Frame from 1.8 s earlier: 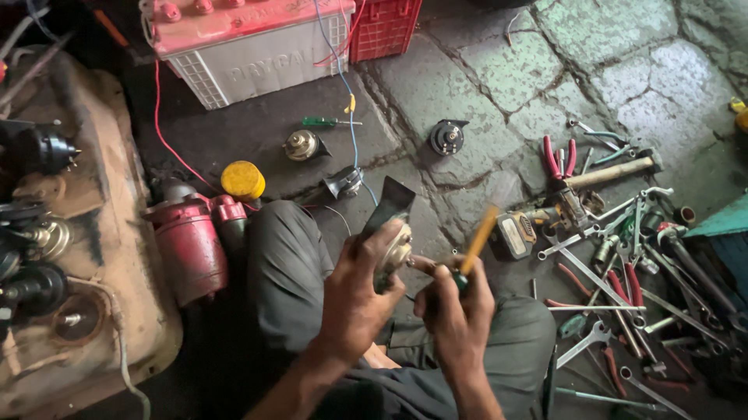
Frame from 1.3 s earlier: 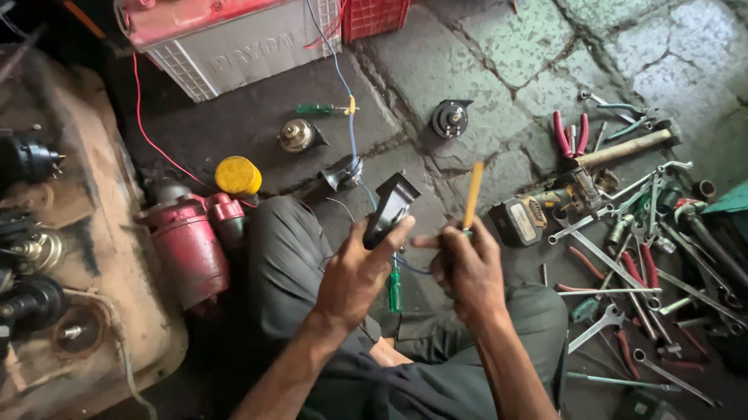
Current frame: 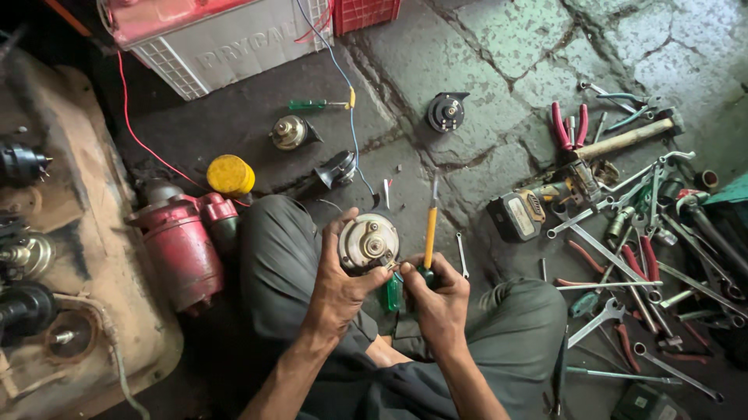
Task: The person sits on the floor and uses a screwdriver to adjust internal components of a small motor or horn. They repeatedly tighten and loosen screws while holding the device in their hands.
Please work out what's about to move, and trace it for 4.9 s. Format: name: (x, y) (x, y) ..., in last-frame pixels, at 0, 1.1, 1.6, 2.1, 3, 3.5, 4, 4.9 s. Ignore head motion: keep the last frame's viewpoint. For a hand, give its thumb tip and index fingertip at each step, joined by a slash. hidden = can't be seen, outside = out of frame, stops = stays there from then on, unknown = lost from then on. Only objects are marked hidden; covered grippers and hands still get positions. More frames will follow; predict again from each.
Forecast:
silver and black snail horn: (368, 243) (386, 257) (387, 256) (387, 257) (390, 254) (386, 244) (387, 235) (390, 216)
yellow-shaft screwdriver with green handle: (430, 239) (425, 282) (427, 294) (431, 296) (432, 279) (456, 181) (489, 205) (427, 242)
blue wire with yellow tape: (354, 146) (369, 157) (369, 157) (369, 157) (369, 157) hidden hidden (353, 139)
left hand: (388, 272)/(357, 214) (381, 281)/(396, 240) (384, 281)/(394, 238) (385, 281)/(396, 238) (389, 277)/(397, 235) (395, 266)/(395, 221) unknown
right hand: (405, 266)/(405, 268) (435, 314)/(442, 297) (442, 324)/(448, 307) (452, 316)/(446, 312) (467, 321)/(451, 280) (460, 195)/(455, 200) (431, 214)/(436, 210) (407, 242)/(411, 231)

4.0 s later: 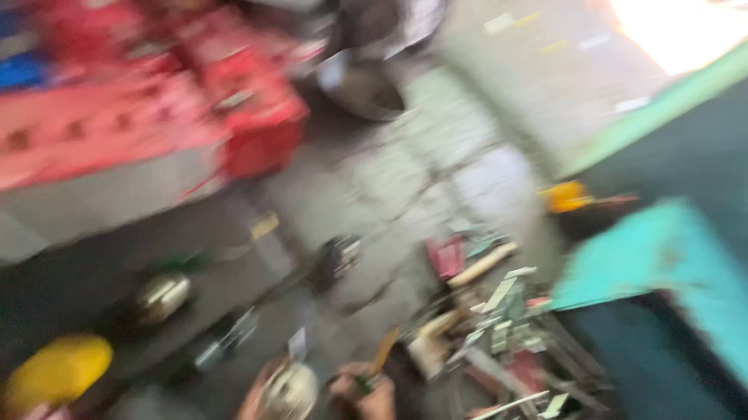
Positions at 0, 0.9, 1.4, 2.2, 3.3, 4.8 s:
silver and black snail horn: (278, 410) (281, 392) (278, 389) (279, 389) (280, 411) (303, 414)
yellow-shaft screwdriver with green handle: (383, 352) outside outside (315, 386) outside outside
right hand: (327, 374)/(331, 365) outside/(308, 408) outside/(302, 408) outside/(334, 396) outside outside

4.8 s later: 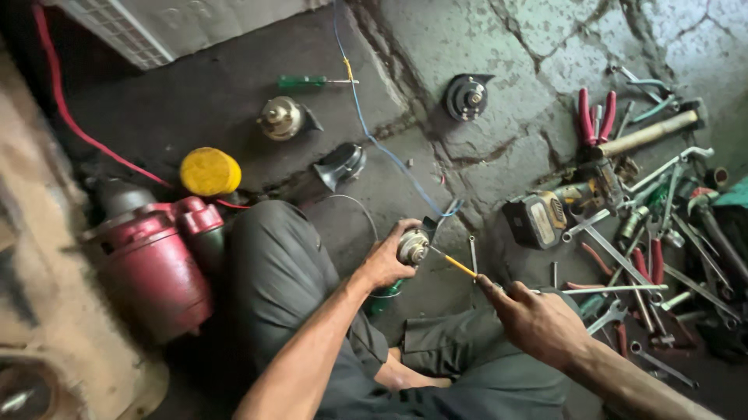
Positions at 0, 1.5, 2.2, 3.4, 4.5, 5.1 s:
silver and black snail horn: (414, 244) (418, 254) (417, 254) (409, 242) (406, 220) (403, 220)
yellow-shaft screwdriver with green handle: (463, 268) (463, 289) (463, 299) (481, 266) (451, 233) (442, 228)
left hand: (413, 271)/(416, 223) (417, 278)/(422, 228) (418, 276)/(421, 229) (418, 272)/(419, 215) (413, 244)/(410, 210) (408, 239)/(411, 215)
right hand: (508, 317)/(479, 273) (497, 340)/(478, 302) (483, 323)/(474, 310) (447, 293)/(451, 297) (423, 254)/(423, 255) (422, 248)/(425, 250)

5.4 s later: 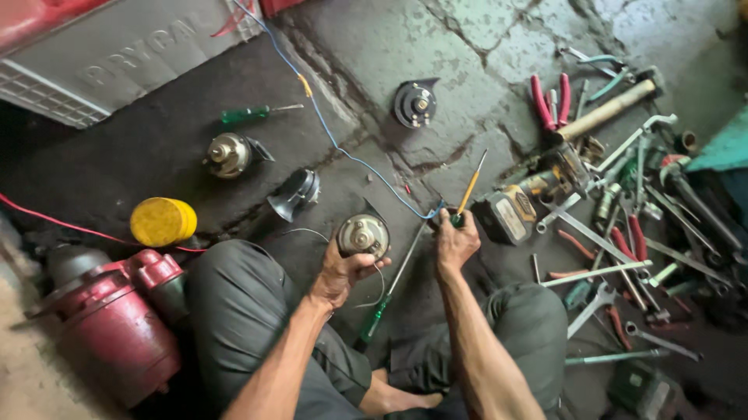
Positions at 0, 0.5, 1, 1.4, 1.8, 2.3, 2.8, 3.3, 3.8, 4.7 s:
yellow-shaft screwdriver with green handle: (469, 191) (455, 191) (415, 222) (414, 218) (412, 217) (408, 219) (408, 219) (414, 265) (405, 266) (415, 264)
blue wire with yellow tape: (340, 149) (321, 147) (323, 155) (318, 157) (316, 157) (317, 158) (316, 158) (300, 155) stops
left hand: (369, 256)/(367, 227) (369, 254)/(366, 225) (373, 251)/(371, 221) (372, 250)/(358, 209) (371, 251)/(357, 207) (371, 251)/(357, 207) (371, 251)/(357, 208) (372, 251)/(353, 204) (372, 257)/(355, 210) (372, 258)/(359, 211)
right hand: (442, 201)/(451, 211) (425, 215)/(427, 212) (392, 251)/(394, 248) (390, 246)/(394, 242) (390, 245)/(395, 241) (388, 245)/(395, 241) (388, 245)/(393, 241) (425, 298)/(436, 269) (427, 300)/(426, 281) (451, 302)/(430, 276)

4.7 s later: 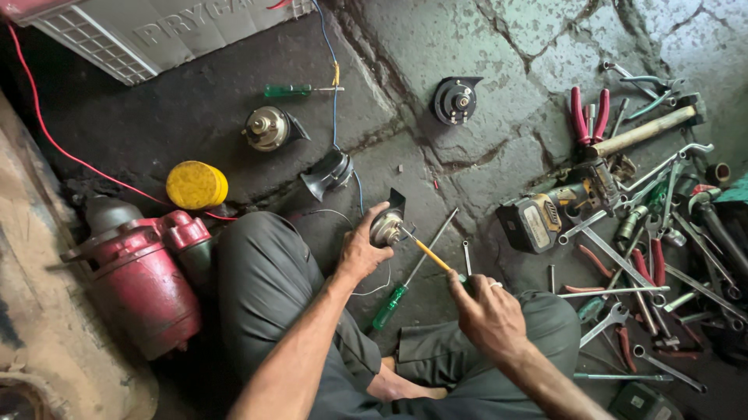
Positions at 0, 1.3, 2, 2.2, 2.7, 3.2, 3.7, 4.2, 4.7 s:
yellow-shaft screwdriver with green handle: (436, 259) (445, 205) (441, 218) (438, 216) (442, 216) (441, 216) (433, 247) (430, 269) (432, 267)
right hand: (467, 301)/(450, 273) (412, 223)/(412, 218) (409, 239)/(408, 233) (408, 239)/(407, 233) (410, 240)/(408, 234) (409, 239)/(407, 233) (438, 277)/(446, 265) (444, 302)/(451, 289) (445, 298)/(452, 285)

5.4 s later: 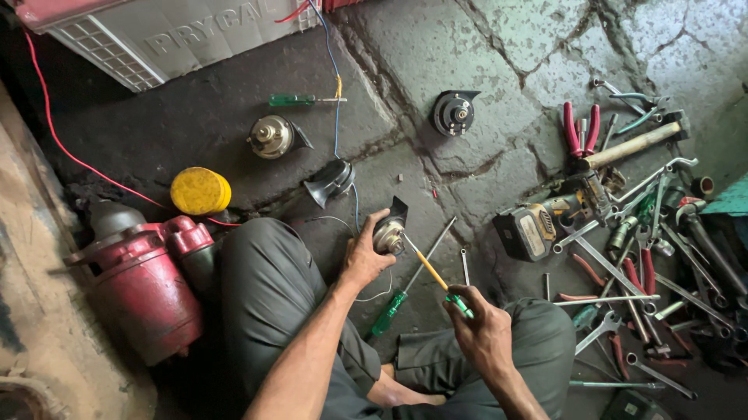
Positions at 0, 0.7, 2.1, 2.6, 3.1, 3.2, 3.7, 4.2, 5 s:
yellow-shaft screwdriver with green handle: (434, 273) (435, 270) (441, 276) (432, 230) (437, 232) stops
right hand: (447, 303)/(452, 290) (454, 303)/(451, 283) (468, 289)/(461, 291) (405, 246)/(409, 237) (401, 244)/(404, 240) (401, 245)/(405, 240) (403, 247)/(402, 245) stops

